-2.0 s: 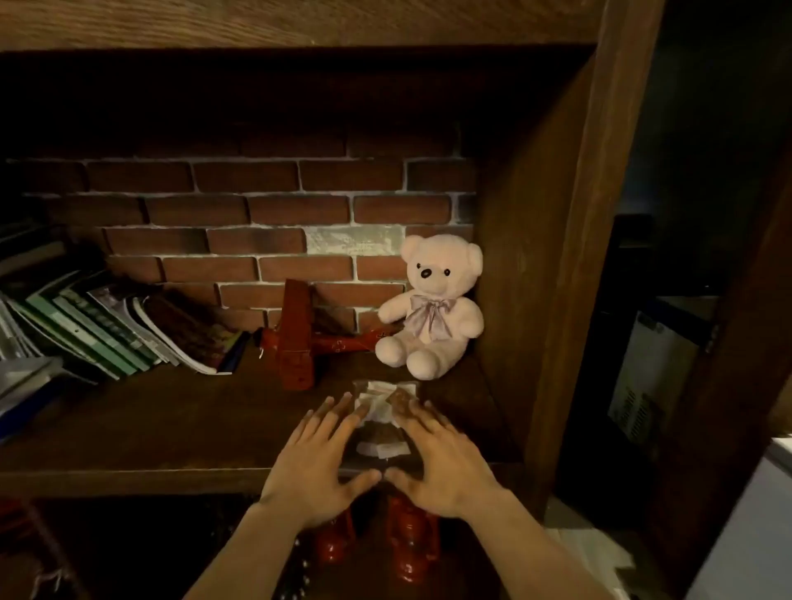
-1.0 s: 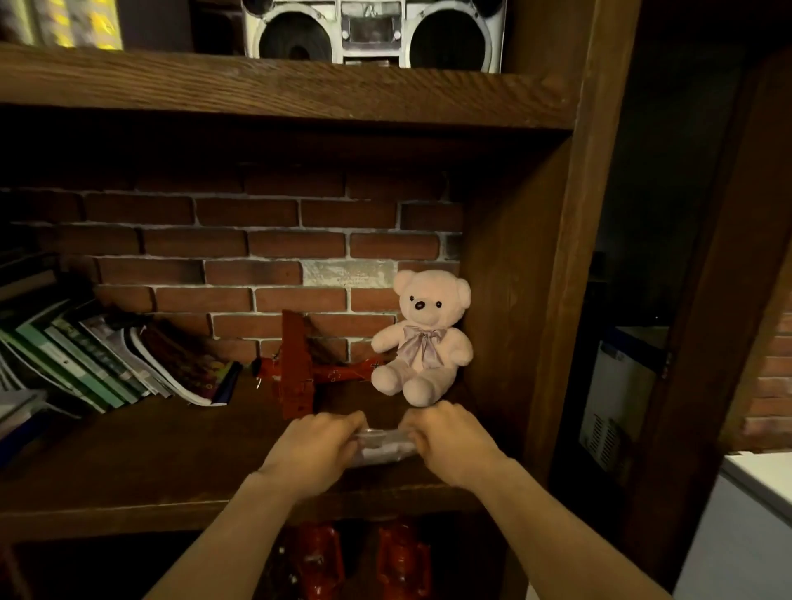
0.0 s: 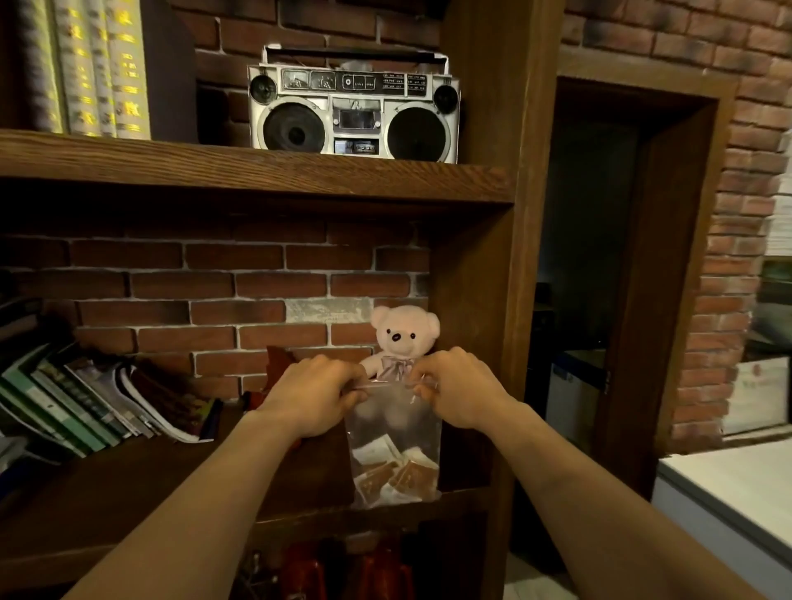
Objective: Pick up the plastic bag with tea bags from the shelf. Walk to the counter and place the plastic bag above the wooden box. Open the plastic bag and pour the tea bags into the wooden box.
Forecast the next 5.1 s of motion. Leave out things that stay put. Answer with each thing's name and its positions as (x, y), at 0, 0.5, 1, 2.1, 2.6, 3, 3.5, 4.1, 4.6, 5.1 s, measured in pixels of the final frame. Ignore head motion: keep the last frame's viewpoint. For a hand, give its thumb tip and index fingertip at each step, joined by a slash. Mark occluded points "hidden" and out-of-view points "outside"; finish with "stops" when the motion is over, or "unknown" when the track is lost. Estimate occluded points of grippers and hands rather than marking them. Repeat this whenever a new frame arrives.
clear plastic zip bag: (394, 445) (460, 475) (727, 596) hidden hidden hidden hidden hidden hidden hidden
left hand: (365, 390)/(364, 393) (432, 432)/(430, 439) (676, 501)/(683, 506) unknown
right hand: (418, 385)/(406, 387) (497, 440)/(482, 441) (775, 532)/(755, 525) unknown

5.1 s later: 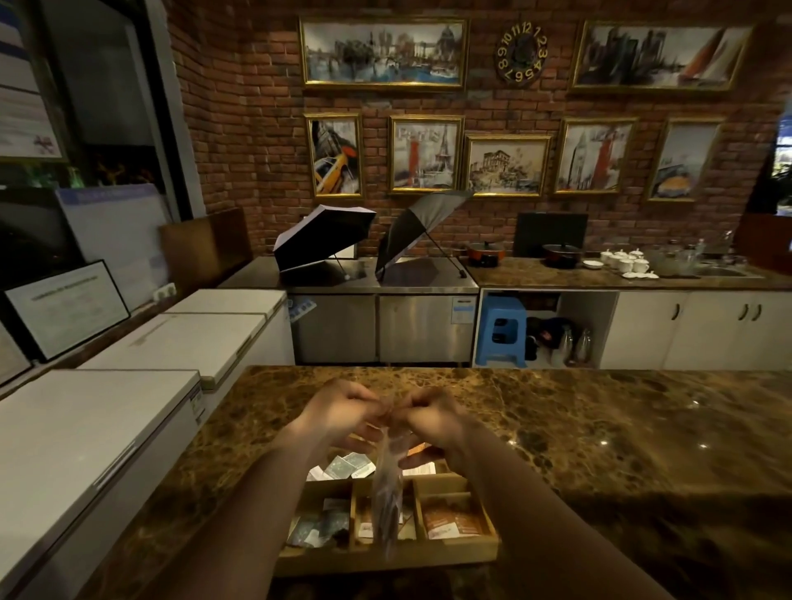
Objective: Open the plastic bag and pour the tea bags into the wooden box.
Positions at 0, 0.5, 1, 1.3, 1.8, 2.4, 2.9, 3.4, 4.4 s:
clear plastic zip bag: (387, 476) (396, 458) (413, 448) (402, 449) (376, 434) (383, 419) (393, 459) (382, 484) (392, 478)
left hand: (387, 404)/(386, 406) (359, 401)/(359, 410) (386, 397)/(376, 374) (365, 401)/(359, 385) (381, 373)/(383, 361) (361, 355)/(366, 344) (326, 423)/(336, 399) (405, 441)/(408, 404) (394, 431)/(390, 420)
right hand: (393, 414)/(390, 419) (424, 393)/(422, 416) (408, 386)/(408, 397) (428, 387)/(420, 401) (441, 392)/(419, 428) (411, 442)/(399, 447) (431, 448)/(445, 432) (405, 449)/(409, 420) (418, 438)/(406, 410)

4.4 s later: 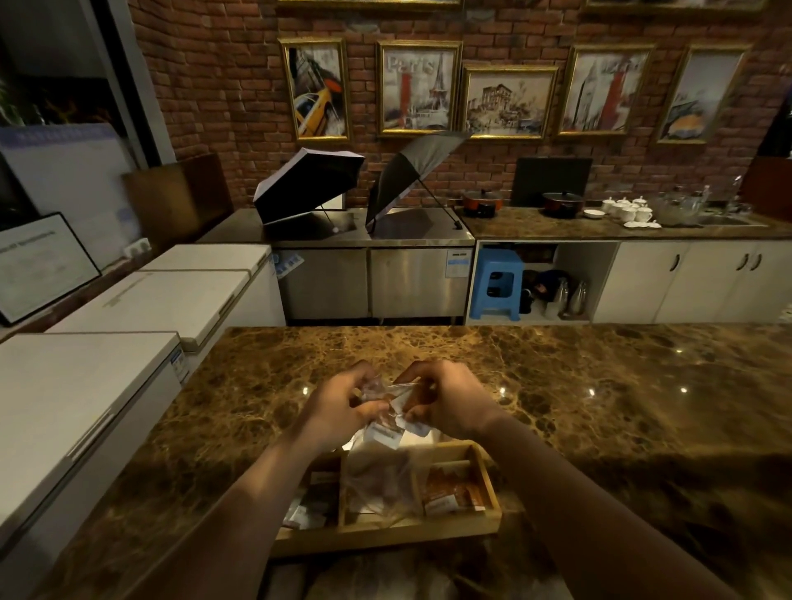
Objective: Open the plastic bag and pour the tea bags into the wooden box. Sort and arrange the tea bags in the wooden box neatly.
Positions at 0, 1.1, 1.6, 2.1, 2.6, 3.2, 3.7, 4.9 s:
clear plastic zip bag: (385, 455) (392, 439) (425, 417) (454, 444) (456, 423) (453, 421) (490, 420) (595, 478)
left hand: (386, 403)/(381, 391) (379, 406)/(385, 372) (413, 387)/(410, 355) (440, 411)/(438, 388) (437, 395)/(433, 376) (438, 389)/(430, 373) (458, 376)/(452, 357) (389, 484)/(397, 451)
right hand: (414, 411)/(400, 380) (417, 396)/(409, 377) (451, 382)/(445, 355) (476, 410)/(468, 388) (474, 391)/(464, 371) (478, 387)/(477, 360) (548, 392)/(550, 372) (425, 491)/(422, 466)

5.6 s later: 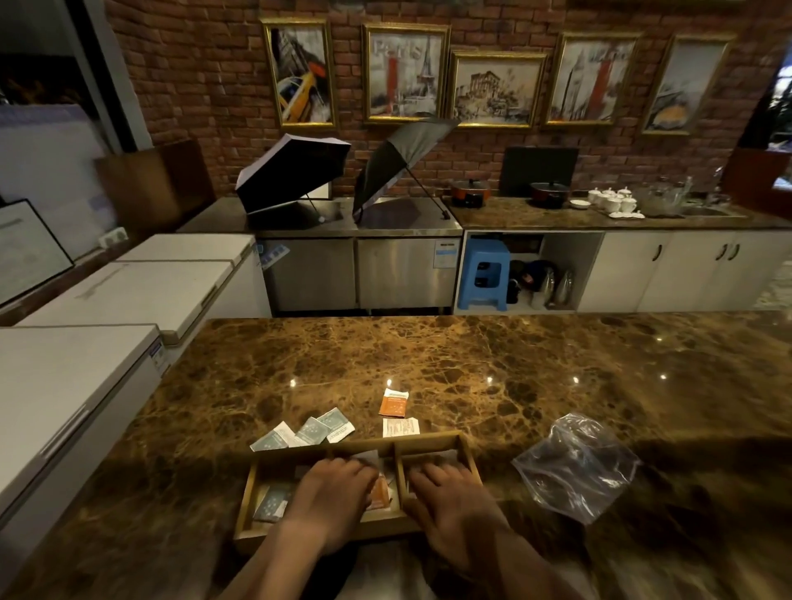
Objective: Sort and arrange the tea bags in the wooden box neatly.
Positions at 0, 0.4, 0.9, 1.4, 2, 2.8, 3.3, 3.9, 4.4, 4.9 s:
orange and white tea bag: (394, 403) (394, 403) (394, 403) (399, 398) (381, 403) (366, 388) (361, 393) (369, 441) (374, 487) (376, 490)
orange tea bag with white printed back: (401, 427) (401, 427) (401, 427) (397, 428) (392, 425) (410, 398) (410, 404) (429, 436) (425, 478) hidden
left hand: (375, 483)/(381, 462) (372, 479)/(382, 460) (381, 402)/(380, 383) (402, 408)/(407, 395) (378, 405)/(377, 399) (351, 392)/(366, 382) (358, 395)/(358, 384) (373, 446)/(367, 420) (379, 481)/(371, 444) (377, 494)/(381, 466)
right hand: (406, 495)/(405, 471) (404, 486)/(405, 463) (415, 414)/(408, 400) (405, 425)/(402, 432) (395, 424)/(400, 403) (415, 396)/(407, 397) (419, 398)/(404, 383) (438, 431)/(420, 414) (428, 459)/(422, 430) (408, 473)/(406, 465)

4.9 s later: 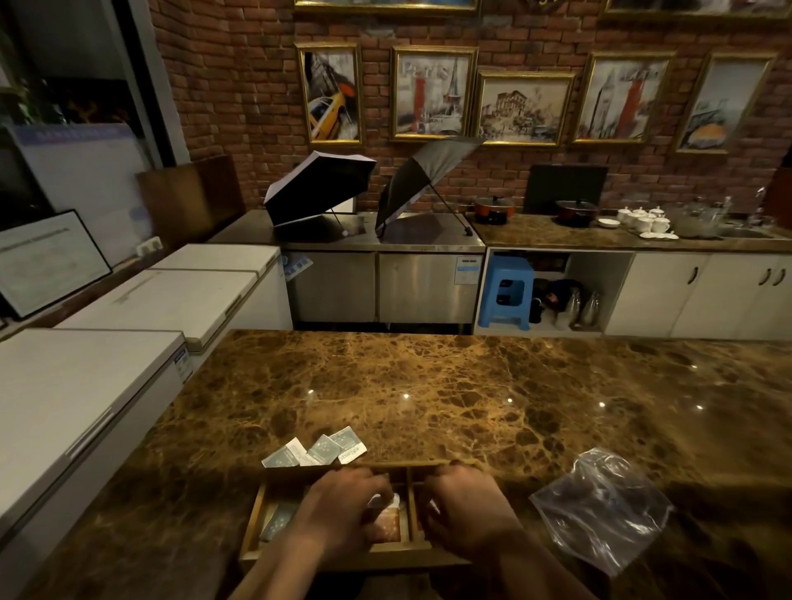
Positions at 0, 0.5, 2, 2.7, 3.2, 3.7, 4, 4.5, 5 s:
grey-green and white tea bag: (283, 455) (283, 455) (294, 430) (290, 519) (283, 531) hidden hidden hidden hidden
grey-green and white tea bag: (323, 450) (323, 450) (338, 428) (323, 445) (292, 479) (289, 513) (282, 523) (282, 523) hidden
grey-green and white tea bag: (348, 444) (348, 444) (346, 439) (338, 453) (344, 469) (343, 469) (329, 491) (309, 520) hidden
left hand: (386, 523)/(393, 493) (300, 431)/(298, 420) (296, 429)/(296, 412) (299, 480)/(291, 471) (297, 465)/(296, 444) (295, 498)/(295, 476) (311, 470)/(311, 452) (300, 483)/(299, 463) (416, 452)/(405, 407)
right hand: (420, 503)/(418, 493) (369, 436)/(364, 423) (346, 425)/(337, 413) (334, 440)/(330, 422) (330, 452)/(328, 433) (343, 446)/(327, 434) (329, 463)/(316, 447) (322, 467)/(316, 453) (496, 442)/(497, 428)

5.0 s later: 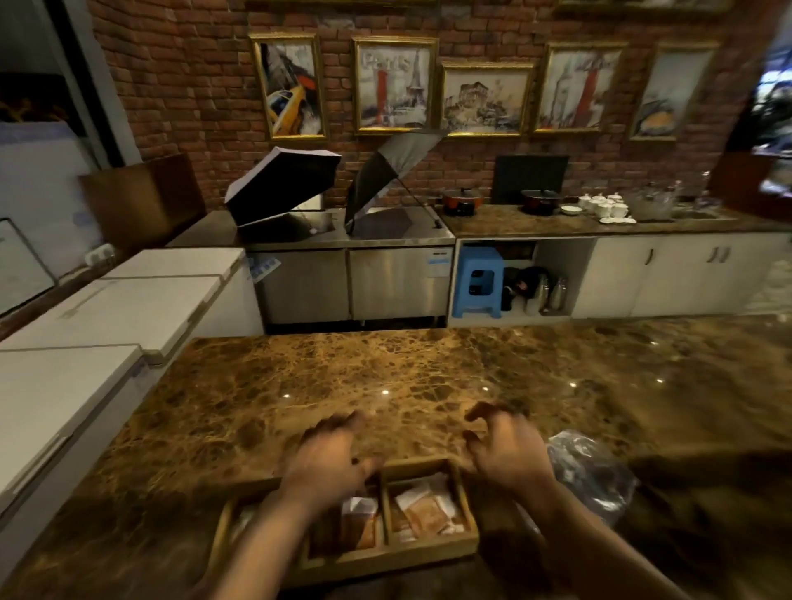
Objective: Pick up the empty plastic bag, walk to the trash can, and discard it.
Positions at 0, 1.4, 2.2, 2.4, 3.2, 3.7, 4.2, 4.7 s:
clear plastic zip bag: (589, 478) (547, 452) (348, 379) (226, 408) hidden hidden hidden outside
left hand: (384, 454)/(372, 408) (542, 445)/(547, 433) (312, 363)/(314, 357) (143, 410)/(148, 403) unknown
right hand: (464, 435)/(464, 420) (610, 457)/(600, 444) (398, 360)/(394, 346) (273, 384)/(268, 369) unknown

